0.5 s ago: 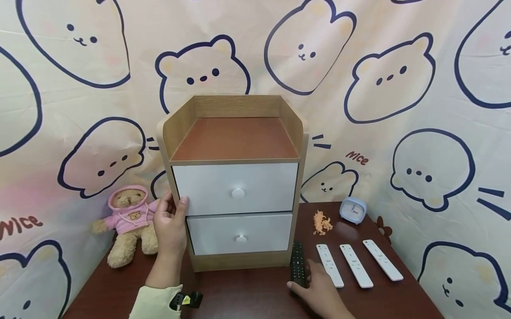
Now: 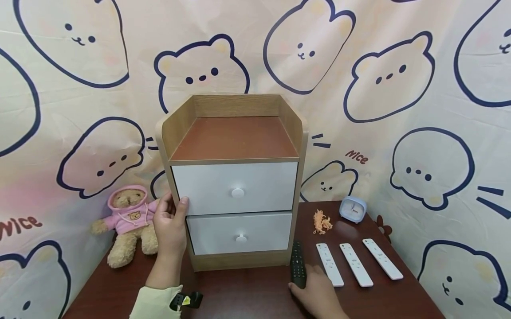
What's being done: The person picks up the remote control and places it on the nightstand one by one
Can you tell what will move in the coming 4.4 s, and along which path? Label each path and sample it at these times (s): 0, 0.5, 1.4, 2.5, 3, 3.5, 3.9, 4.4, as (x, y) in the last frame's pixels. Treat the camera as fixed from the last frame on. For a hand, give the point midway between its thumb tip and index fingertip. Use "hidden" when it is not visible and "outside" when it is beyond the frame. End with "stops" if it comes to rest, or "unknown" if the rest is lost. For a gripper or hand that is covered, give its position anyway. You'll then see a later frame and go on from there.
black remote control: (298, 265) (299, 265) (309, 259) (320, 172) (248, 136) (212, 131) (194, 130) (194, 131)
right hand: (292, 277) (295, 281) (309, 265) (329, 196) (251, 150) (208, 143) (190, 143) (187, 146)

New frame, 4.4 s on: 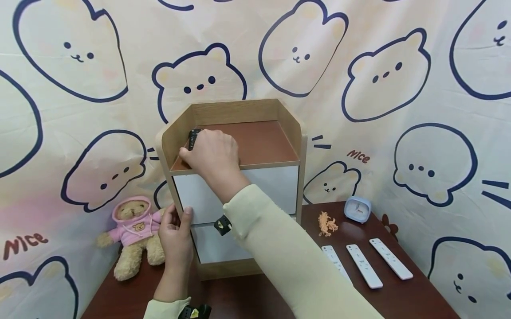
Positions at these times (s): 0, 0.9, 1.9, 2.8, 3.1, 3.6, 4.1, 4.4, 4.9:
white remote control: (336, 264) (336, 264) (336, 264) (332, 259) (333, 260) (332, 255) (332, 232) (334, 212) (304, 162)
right hand: (187, 154) (285, 208) (335, 255) (332, 269) (331, 276) (330, 266) (330, 241) (333, 221) (304, 172)

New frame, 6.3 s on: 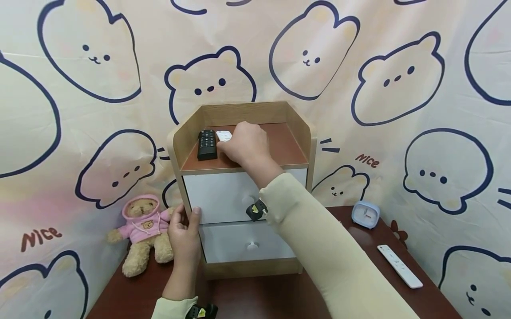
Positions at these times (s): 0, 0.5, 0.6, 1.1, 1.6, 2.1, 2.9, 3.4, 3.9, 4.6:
right hand: (222, 148) (224, 145) (223, 146) (230, 139) (273, 180) (334, 214) (376, 255) (363, 270) (366, 278) (367, 272)

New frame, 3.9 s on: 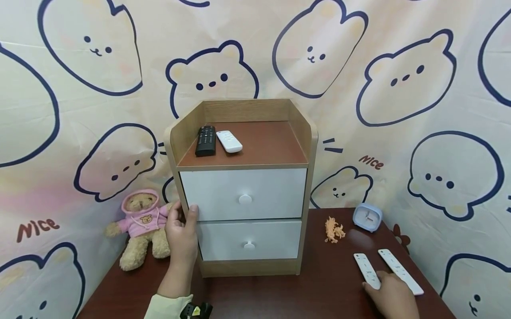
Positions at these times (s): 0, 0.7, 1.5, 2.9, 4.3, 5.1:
white remote control: (367, 271) (367, 265) (356, 228) (252, 128) (247, 132) (251, 138)
right hand: (366, 282) (367, 276) (357, 238) (251, 142) (247, 141) (273, 185)

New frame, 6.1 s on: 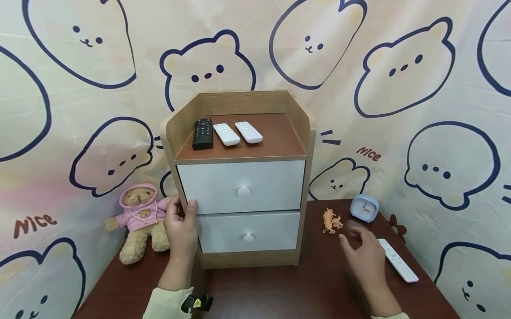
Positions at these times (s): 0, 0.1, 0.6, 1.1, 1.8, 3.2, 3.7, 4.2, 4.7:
white remote control: (397, 261) (397, 261) (391, 252) (394, 255) (388, 245) (324, 137) (280, 126) (272, 127) (271, 130)
right hand: (341, 232) (351, 234) (391, 252) (398, 270) (386, 254) (326, 146) (281, 132) (273, 139) (272, 143)

